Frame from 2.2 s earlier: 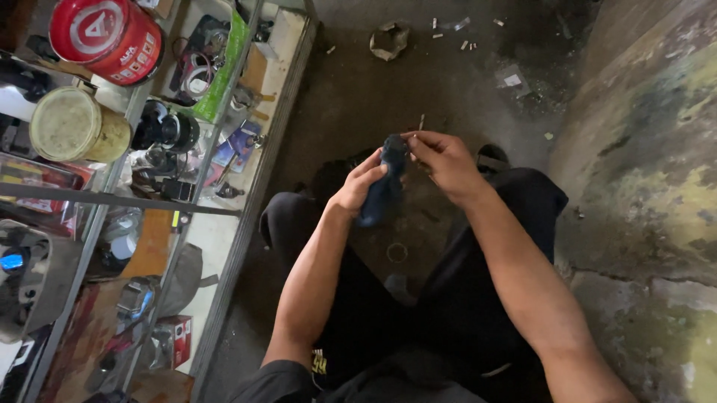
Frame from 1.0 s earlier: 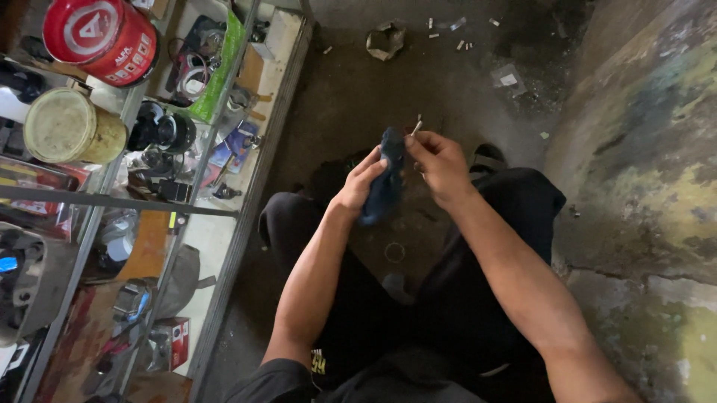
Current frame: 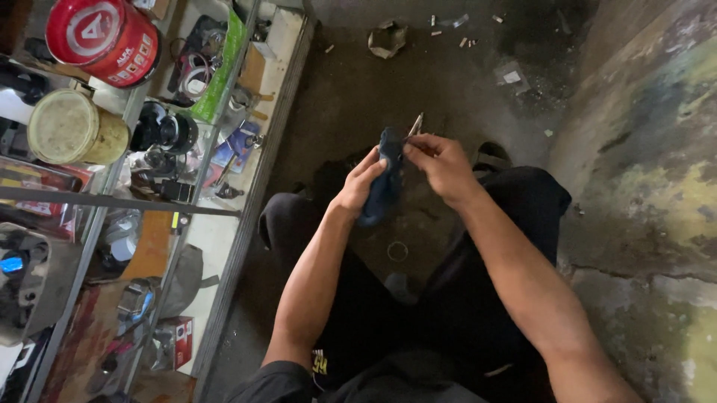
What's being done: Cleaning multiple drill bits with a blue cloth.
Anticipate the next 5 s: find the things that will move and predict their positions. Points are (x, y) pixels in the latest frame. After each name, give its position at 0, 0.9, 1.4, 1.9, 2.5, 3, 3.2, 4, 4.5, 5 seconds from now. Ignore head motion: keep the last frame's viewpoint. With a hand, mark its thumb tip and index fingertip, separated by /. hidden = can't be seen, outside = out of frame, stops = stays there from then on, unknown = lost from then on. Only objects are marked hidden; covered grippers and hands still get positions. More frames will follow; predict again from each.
blue cloth: (384, 179) (375, 160) (383, 157) (364, 142) (379, 141) (370, 140) (367, 138) (369, 137) (360, 135) (355, 132)
steel twist drill bit: (412, 131) (416, 133) (398, 139) (383, 148) hidden hidden hidden hidden (389, 157) (388, 134)
left hand: (384, 163)/(392, 142) (365, 142)/(375, 133) (373, 149)/(383, 136) (351, 143)/(374, 141) (380, 155)/(388, 146) (370, 145)/(377, 138) (367, 143)/(374, 138) (367, 146)/(373, 139) (355, 142)/(363, 134) (351, 145)/(355, 133)
right hand: (405, 149)/(401, 144) (418, 137)/(409, 130) (401, 153)/(403, 145) (387, 162)/(390, 153) (399, 166)/(401, 155) (401, 158)/(400, 150) (399, 155)/(400, 155) (394, 170)/(399, 163) (392, 164)/(398, 161) (398, 157)/(404, 154)

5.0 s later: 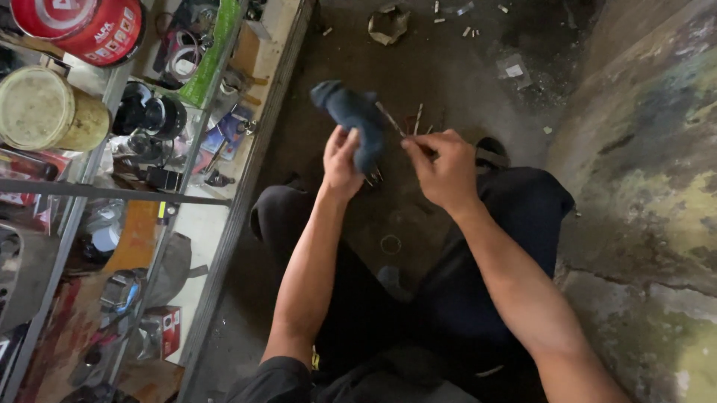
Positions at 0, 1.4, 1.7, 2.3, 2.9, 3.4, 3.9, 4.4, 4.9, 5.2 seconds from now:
blue cloth: (356, 119) (379, 138) (393, 150) (374, 135) (361, 134) (370, 141) (358, 134) (362, 138) stops
steel twist drill bit: (392, 122) (408, 127) (412, 120) (419, 107) (394, 126) (398, 121) (388, 130) (386, 135) stops
left hand: (351, 132)/(356, 119) (380, 151)/(387, 133) (395, 166)/(401, 149) (372, 150)/(376, 125) (376, 142)/(375, 132) (340, 128)/(381, 129) (382, 149)/(378, 139) (378, 152)/(376, 137) (386, 153)/(382, 142) (386, 153)/(384, 142)
right hand: (402, 146)/(409, 144) (414, 141)/(412, 134) (411, 144)/(412, 138) (435, 134)/(435, 125) (404, 152)/(402, 142) (406, 149)/(403, 143) (399, 155)/(399, 146) (399, 155)/(402, 146) (398, 159)/(400, 150) (399, 163)/(399, 155)

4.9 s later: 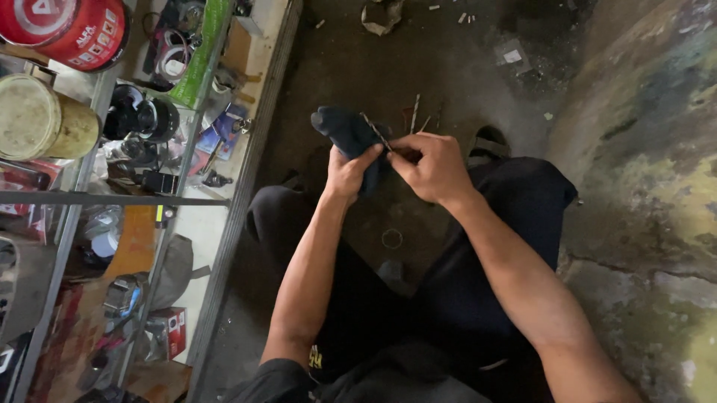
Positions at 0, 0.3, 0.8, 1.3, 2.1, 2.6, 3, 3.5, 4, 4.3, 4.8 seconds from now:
steel twist drill bit: (376, 133) (375, 133) (375, 135) (372, 131) (377, 137) (379, 134) (380, 135) (379, 138) (384, 137) (387, 138) (391, 140)
left hand: (379, 147)/(374, 136) (378, 148)/(376, 136) (375, 142)/(377, 133) (373, 137)/(371, 132) (369, 137)/(371, 128) (367, 140)/(374, 127) (370, 139)/(371, 133) (365, 138)/(371, 132) (369, 137)/(374, 130) (369, 135)/(375, 130) (360, 130)/(368, 125)
right hand: (390, 154)/(392, 144) (391, 158)/(391, 149) (395, 158)/(384, 159) (386, 152)/(390, 144) (389, 155)/(397, 144) (395, 151)/(397, 151) (397, 152)/(398, 151) (396, 155)/(397, 147) (403, 152)/(403, 150) stops

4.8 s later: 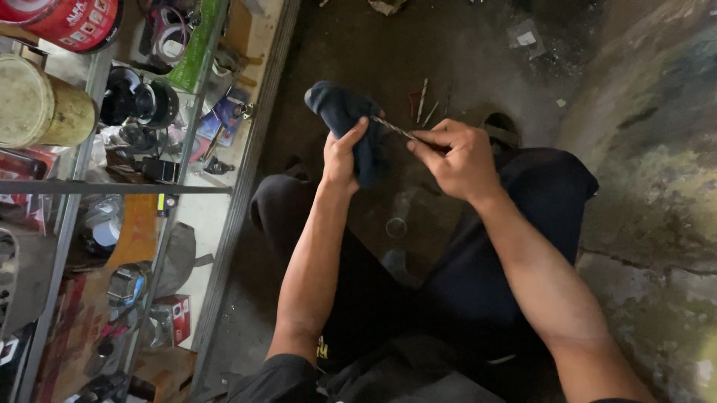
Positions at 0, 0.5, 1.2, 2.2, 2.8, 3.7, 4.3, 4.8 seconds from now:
blue cloth: (350, 121) (371, 133) (371, 129) (361, 130) (365, 138) (354, 134) (328, 134) (363, 134)
steel twist drill bit: (397, 130) (392, 123) (384, 121) (390, 115) (392, 142) (387, 149) (392, 123) (382, 129)
left hand: (364, 119)/(372, 113) (392, 132)/(391, 131) (383, 125)/(387, 129) (371, 146)/(367, 127) (385, 148)/(383, 132) (369, 131)/(371, 123) (331, 123)/(332, 123) (383, 139)/(378, 140)
right hand: (413, 146)/(412, 136) (408, 138)/(408, 125) (404, 141)/(402, 157) (408, 136)/(404, 150) (400, 154)/(402, 170) (396, 155)/(386, 168) (403, 151)/(401, 152) (393, 156)/(397, 160)

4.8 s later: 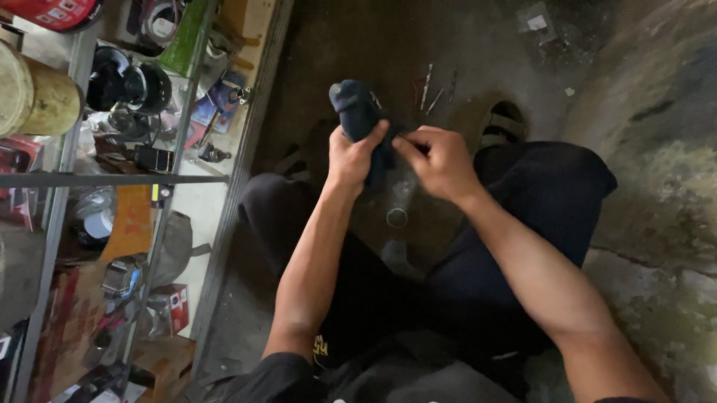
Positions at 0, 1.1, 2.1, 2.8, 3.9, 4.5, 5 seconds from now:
blue cloth: (363, 120) (331, 116) (406, 121) (397, 126) (414, 167) (408, 165) (258, 98)
steel twist drill bit: (383, 115) (377, 120) hidden (439, 112) (465, 117) (464, 110) (493, 93)
left hand: (384, 125)/(379, 126) (329, 102)/(339, 100) (413, 139)/(397, 115) (403, 139)/(400, 110) (412, 147)/(425, 139) (405, 143)/(417, 137) (227, 90)/(253, 64)
right hand: (395, 144)/(399, 148) (396, 146)/(398, 145) (425, 115)/(427, 112) (450, 91)/(448, 93) (442, 110)/(447, 108) (436, 116)/(432, 113) (511, 76)/(497, 83)

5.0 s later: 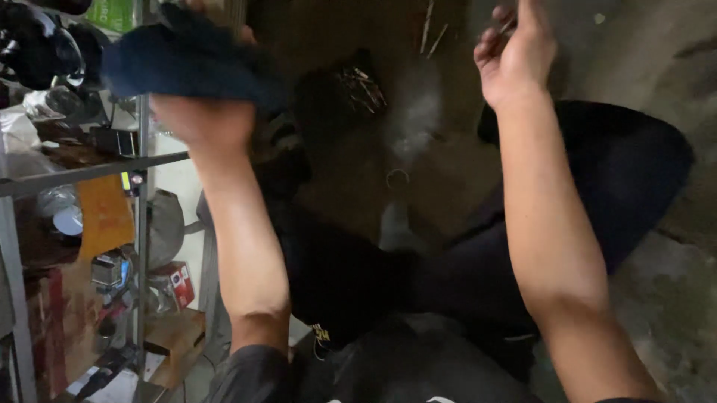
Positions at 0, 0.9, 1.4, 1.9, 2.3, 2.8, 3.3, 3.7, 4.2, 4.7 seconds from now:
blue cloth: (188, 65) (223, 33) (219, 45) (231, 19) (257, 9) (231, 12) (296, 32) (404, 125) (401, 97) (362, 22)
steel twist drill bit: (506, 25) (435, 68) (438, 46) (438, 46) (438, 46) hidden hidden hidden hidden hidden
steel twist drill bit: hidden hidden hidden (371, 90) (349, 17) outside outside (391, 66) outside outside
left hand: (143, 58)/(169, 17) (166, 13)/(211, 3) (182, 12)/(217, 14) outside outside outside outside (388, 104)/(405, 22) (350, 53)/(401, 27) outside
right hand: outside/(513, 5) (433, 90)/(438, 83) (377, 98)/(379, 93) (375, 101)/(379, 97) (357, 38)/(350, 43) (363, 34)/(343, 22) (388, 48)/(374, 42) (444, 90)/(426, 88) (419, 26)/(405, 25) (397, 13)/outside

